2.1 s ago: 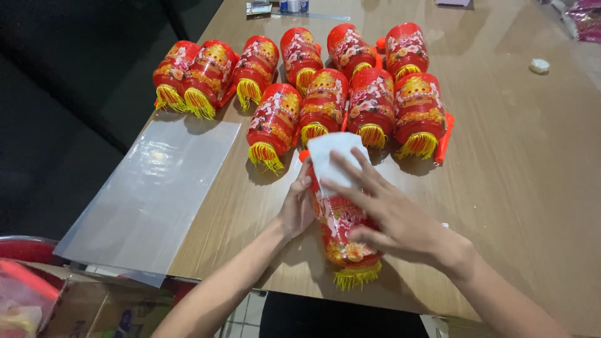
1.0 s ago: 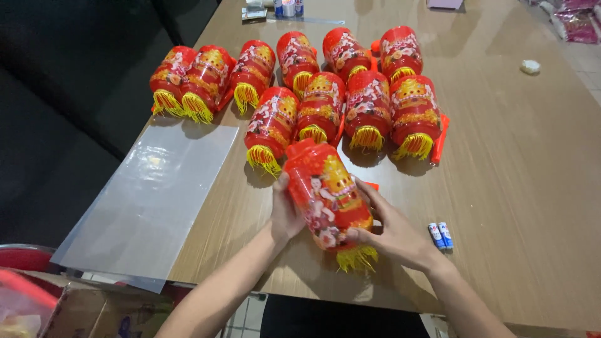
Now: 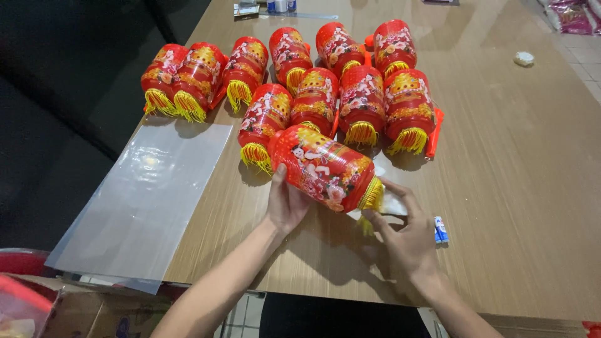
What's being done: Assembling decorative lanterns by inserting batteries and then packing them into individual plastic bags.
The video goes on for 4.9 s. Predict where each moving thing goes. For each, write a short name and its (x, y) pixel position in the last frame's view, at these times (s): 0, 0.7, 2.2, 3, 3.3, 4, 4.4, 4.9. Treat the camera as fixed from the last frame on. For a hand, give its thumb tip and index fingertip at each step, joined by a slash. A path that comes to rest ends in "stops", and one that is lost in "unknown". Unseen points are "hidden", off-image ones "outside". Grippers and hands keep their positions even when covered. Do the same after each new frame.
red lantern with yellow tassel: (321, 170) (329, 212) (315, 218) (303, 207) (305, 211) (303, 209) (301, 203) (287, 191)
orange-red lantern handle tube: hidden hidden (360, 175) (388, 162) (387, 182) (390, 179) (379, 181) (376, 165)
white tissue: (390, 200) (344, 183) (361, 166) (412, 146) (385, 167) (388, 191) (385, 183) (394, 180)
left hand: (283, 169)/(301, 149) (301, 179)/(326, 171) (289, 174)/(332, 193) (286, 168)/(335, 193) (284, 169)/(337, 194) (277, 168)/(340, 191) (272, 172)/(339, 189) (280, 199)/(332, 185)
right hand: (365, 212)/(381, 181) (345, 262)/(343, 195) (371, 169)/(364, 160) (413, 156)/(427, 147) (396, 167)/(385, 155) (368, 193)/(377, 178) (378, 181)/(363, 177) (388, 186)/(378, 162)

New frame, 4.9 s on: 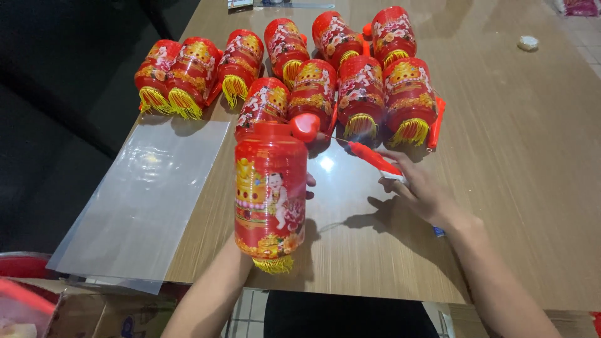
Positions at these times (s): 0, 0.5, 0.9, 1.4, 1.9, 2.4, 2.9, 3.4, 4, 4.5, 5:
red lantern with yellow tassel: (270, 195) (290, 208) (285, 215) (273, 200) stops
orange-red lantern handle tube: (374, 159) (383, 154) (382, 156) (363, 159) (381, 176) (383, 185) (386, 193) (367, 179) (372, 181) (385, 178) (382, 174)
white tissue: (393, 175) (406, 171) (413, 172) (390, 196) (419, 198) (382, 181) (377, 186) (384, 186) (412, 183) (401, 201) (401, 201)
left hand: (273, 199)/(328, 182) (295, 188)/(305, 149) (324, 207)/(315, 144) (339, 164)/(342, 158) (347, 173)/(350, 175) (354, 176)/(355, 176) (352, 171)/(353, 160) (340, 166)/(347, 155) (338, 167)/(346, 156) (355, 170)/(358, 159) (349, 171)/(350, 166)
right hand: (386, 181)/(376, 156) (405, 173)/(392, 149) (401, 175)/(401, 151) (379, 208)/(376, 187) (420, 175)/(388, 185) (383, 193)/(369, 168) (365, 191)/(353, 168) (368, 184)/(366, 166) (406, 177)/(400, 168) (394, 175)/(380, 171) (390, 180)/(387, 166)

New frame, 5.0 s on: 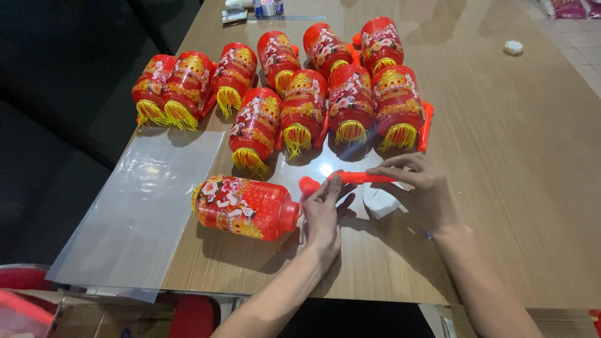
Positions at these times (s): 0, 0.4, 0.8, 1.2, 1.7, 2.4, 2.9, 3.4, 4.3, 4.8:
orange-red lantern handle tube: (368, 177) (377, 178) (373, 180) (371, 176) (385, 170) (364, 207) (376, 237) (362, 239) stops
blue and white AA battery: (426, 226) (426, 226) (426, 226) (426, 226) (426, 226) (426, 226) (423, 220) (388, 220) hidden hidden
blue and white AA battery: (432, 222) (432, 222) (432, 222) (432, 222) (432, 222) (432, 222) hidden hidden (437, 213) (386, 225)
left hand: (337, 176)/(339, 171) (341, 174)/(339, 169) (342, 176)/(341, 170) (341, 175)/(342, 173) (348, 184)/(361, 201) (374, 210)/(375, 200) (385, 242)/(385, 229) (377, 242)/(375, 229) (374, 246)/(372, 231) (376, 247)/(374, 229)
right hand: (378, 184)/(374, 170) (377, 186)/(383, 178) (367, 193)/(376, 162) (379, 179)/(378, 174) (381, 180)/(393, 161) (404, 228)/(411, 214) (405, 230)/(408, 215) (402, 224)/(408, 208) (429, 219)/(429, 213) (393, 232)/(394, 217)

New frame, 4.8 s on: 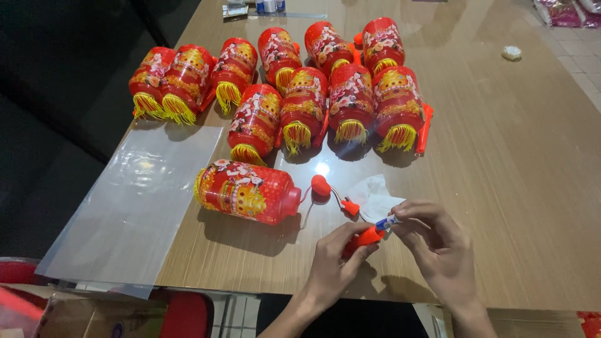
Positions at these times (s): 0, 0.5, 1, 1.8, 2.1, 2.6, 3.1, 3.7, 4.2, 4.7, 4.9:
orange-red lantern handle tube: (363, 239) (375, 235) (388, 220) (389, 227) (384, 229) (385, 231) (385, 233) (384, 226) (380, 221) (378, 222) (380, 229)
left hand: (376, 245)/(375, 227) (379, 246)/(369, 210) (353, 217)/(356, 198) (360, 229)/(367, 209) (356, 230)/(365, 215) (356, 234)/(363, 213) (358, 237)/(366, 216) (354, 225)/(359, 206) (351, 223)/(356, 205) (350, 224)/(354, 207) (350, 229)/(356, 211)
right hand: (394, 230)/(396, 215) (384, 230)/(372, 217) (382, 219)/(371, 197) (374, 235)/(374, 221) (372, 240)/(377, 222) (371, 241)/(385, 225) (370, 237)/(380, 231) (381, 225)/(378, 215) (382, 227)/(383, 222) (375, 234)/(379, 217) (380, 232)/(381, 224)

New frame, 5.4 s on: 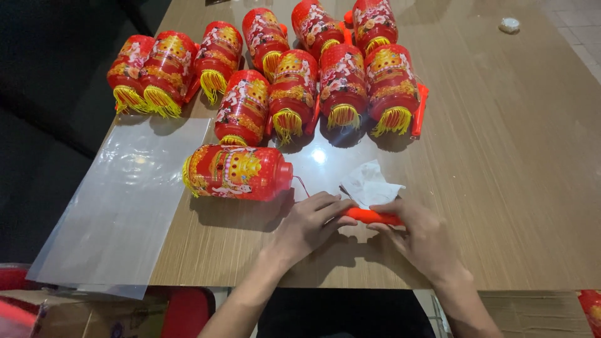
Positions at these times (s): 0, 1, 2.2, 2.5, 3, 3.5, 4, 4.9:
red lantern with yellow tassel: (238, 173) (238, 173) (294, 177) (328, 202) (334, 209) (341, 207) (337, 213) (249, 191)
orange-red lantern handle tube: (377, 218) (379, 225) (409, 201) (418, 203) (423, 201) (423, 201) (426, 206) (378, 213)
left hand: (353, 221)/(354, 203) (353, 221)/(361, 213) (293, 206)/(262, 140) (288, 194)/(316, 177) (293, 192)/(329, 185) (297, 196)/(334, 185) (293, 187)/(339, 183) (349, 219)/(354, 190)
right hand: (375, 225)/(377, 208) (373, 230)/(377, 223) (418, 210)/(391, 204) (427, 205)/(397, 202) (434, 202)/(401, 202) (435, 202)/(402, 203) (434, 206)/(404, 213) (374, 223)/(367, 207)

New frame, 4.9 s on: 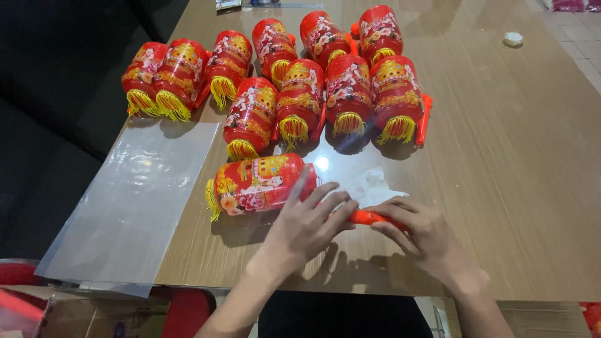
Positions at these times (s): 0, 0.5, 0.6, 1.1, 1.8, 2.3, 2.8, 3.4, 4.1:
orange-red lantern handle tube: (377, 220) (375, 220) (375, 218) (373, 210) (373, 205) (382, 215) (374, 210) (391, 209) (354, 182)
left hand: (349, 225)/(354, 197) (370, 230)/(347, 212) (368, 226)/(346, 211) (365, 218)/(339, 204) (359, 216)/(340, 202) (369, 218)/(344, 210) (364, 209)/(342, 216) (376, 232)/(367, 192) (338, 186)/(332, 170)
right hand: (373, 230)/(367, 214) (379, 225)/(373, 223) (379, 227)/(375, 213) (385, 213)/(378, 202) (377, 213)/(374, 199) (383, 219)/(394, 210) (368, 216)/(372, 202) (391, 214)/(407, 196) (412, 203)/(415, 197)

